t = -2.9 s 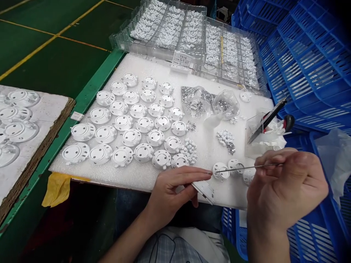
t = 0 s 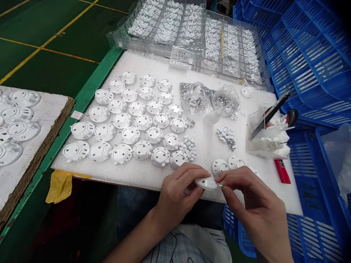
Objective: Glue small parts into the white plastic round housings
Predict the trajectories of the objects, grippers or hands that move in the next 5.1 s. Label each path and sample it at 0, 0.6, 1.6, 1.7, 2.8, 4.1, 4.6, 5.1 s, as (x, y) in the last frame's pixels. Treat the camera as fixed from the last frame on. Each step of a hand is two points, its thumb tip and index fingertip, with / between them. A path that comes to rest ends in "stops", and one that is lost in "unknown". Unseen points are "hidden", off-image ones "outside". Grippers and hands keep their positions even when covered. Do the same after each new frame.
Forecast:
white round plastic housing: (206, 183) (203, 184) (204, 182) (203, 183) (203, 183) (204, 192) (200, 189) (196, 186)
small metal pin: (220, 186) (212, 186) (209, 186) (209, 185) (209, 186) hidden hidden hidden
left hand: (202, 180)/(210, 179) (202, 179)/(207, 181) (201, 180)/(210, 183) (199, 180)/(209, 182) (199, 180)/(208, 183) (202, 189)/(203, 188) unknown
right hand: (221, 185)/(220, 189) (214, 186)/(213, 190) (212, 187)/(213, 194) (213, 187)/(212, 192) (212, 187)/(212, 192) (212, 187)/(204, 181) unknown

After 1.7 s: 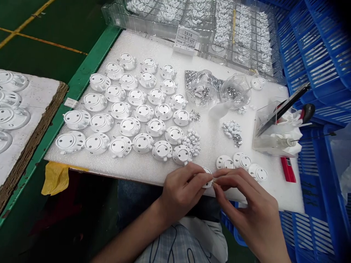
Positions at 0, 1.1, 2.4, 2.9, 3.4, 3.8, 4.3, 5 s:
white round plastic housing: (207, 179) (206, 179) (208, 190) (204, 186) (200, 182) (212, 184) (209, 185) (204, 188)
left hand: (203, 176)/(213, 179) (203, 176)/(212, 180) (206, 187)/(207, 186) unknown
right hand: (216, 184)/(216, 189) (216, 184)/(215, 189) (216, 184)/(208, 177) unknown

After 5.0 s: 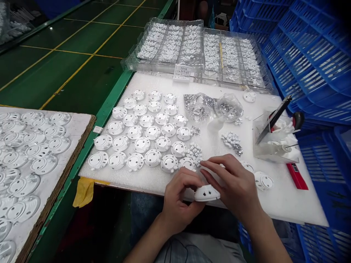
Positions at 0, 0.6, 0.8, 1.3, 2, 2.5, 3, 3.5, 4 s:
white round plastic housing: (207, 194) (211, 195) (211, 194) (212, 194) (210, 194) (211, 193) (216, 196) stops
small white plastic knob: hidden (226, 180) (223, 189) (219, 191) (217, 190) (217, 191) stops
left hand: (212, 197)/(205, 191) (213, 194)/(214, 191) (211, 193)/(215, 191) (211, 192)/(217, 190) (210, 193)/(216, 189) (210, 193)/(221, 189) (223, 212)/(220, 190) (224, 220)/(224, 189) (221, 220)/(226, 184)
right hand: (207, 169)/(202, 166) (223, 180)/(225, 179) (222, 188)/(222, 188) (219, 192)/(215, 189) (218, 192)/(217, 191) (219, 196)/(221, 192) (227, 193)/(223, 194) (226, 196)/(224, 196) (225, 196)/(223, 193)

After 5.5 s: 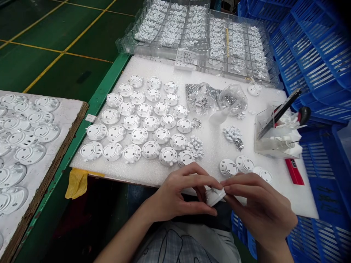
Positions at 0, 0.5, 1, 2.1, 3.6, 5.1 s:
white round plastic housing: (216, 196) (216, 196) (217, 198) hidden (200, 179) (200, 180)
translucent glue bottle: (217, 119) (217, 119) (217, 119) (220, 118) (251, 168) (271, 138)
right hand: (223, 190)/(222, 194) (224, 189)/(224, 193) (225, 190)/(225, 194) (215, 117)/(225, 120) (233, 155)/(253, 181) (286, 139)/(251, 144)

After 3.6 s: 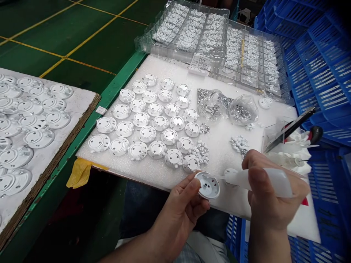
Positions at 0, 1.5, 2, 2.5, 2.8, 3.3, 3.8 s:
thin metal rod: (299, 161) (299, 161) (299, 161) (304, 158) (309, 164) (295, 174) (275, 189)
translucent glue bottle: (263, 181) (288, 154) (223, 133) stops
right hand: (245, 165)/(262, 195) (305, 157)/(263, 156) (217, 136)/(221, 130) (315, 156)/(340, 152) (320, 157)/(330, 160) unknown

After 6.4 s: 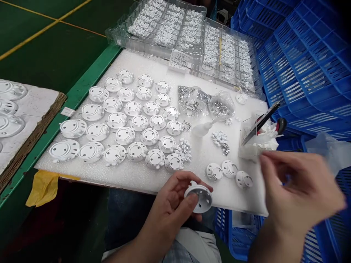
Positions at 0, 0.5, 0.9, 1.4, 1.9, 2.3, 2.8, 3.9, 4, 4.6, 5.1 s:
white round plastic housing: (199, 199) (191, 181) (192, 183) (194, 183) (194, 187) (194, 187) (194, 188) (192, 186) (193, 185) (191, 186) (196, 189)
thin metal rod: (255, 159) (267, 151) stops
small white plastic knob: hidden (190, 174) (190, 179) (194, 177) (197, 183) (196, 184) (195, 185) (192, 183) (192, 182) (190, 182) (194, 183)
small push button: hidden hidden hidden hidden (204, 187) (202, 185) (202, 185) (199, 183) stops
left hand: (200, 189)/(200, 183) (201, 181)/(197, 169) (199, 182)/(201, 176) (204, 187)/(200, 175) (200, 185)/(200, 185) (198, 186)/(201, 185) (199, 186)/(200, 187) (200, 186)/(202, 183) (200, 185)/(203, 181) (200, 195)/(201, 181) (207, 205)/(203, 181)

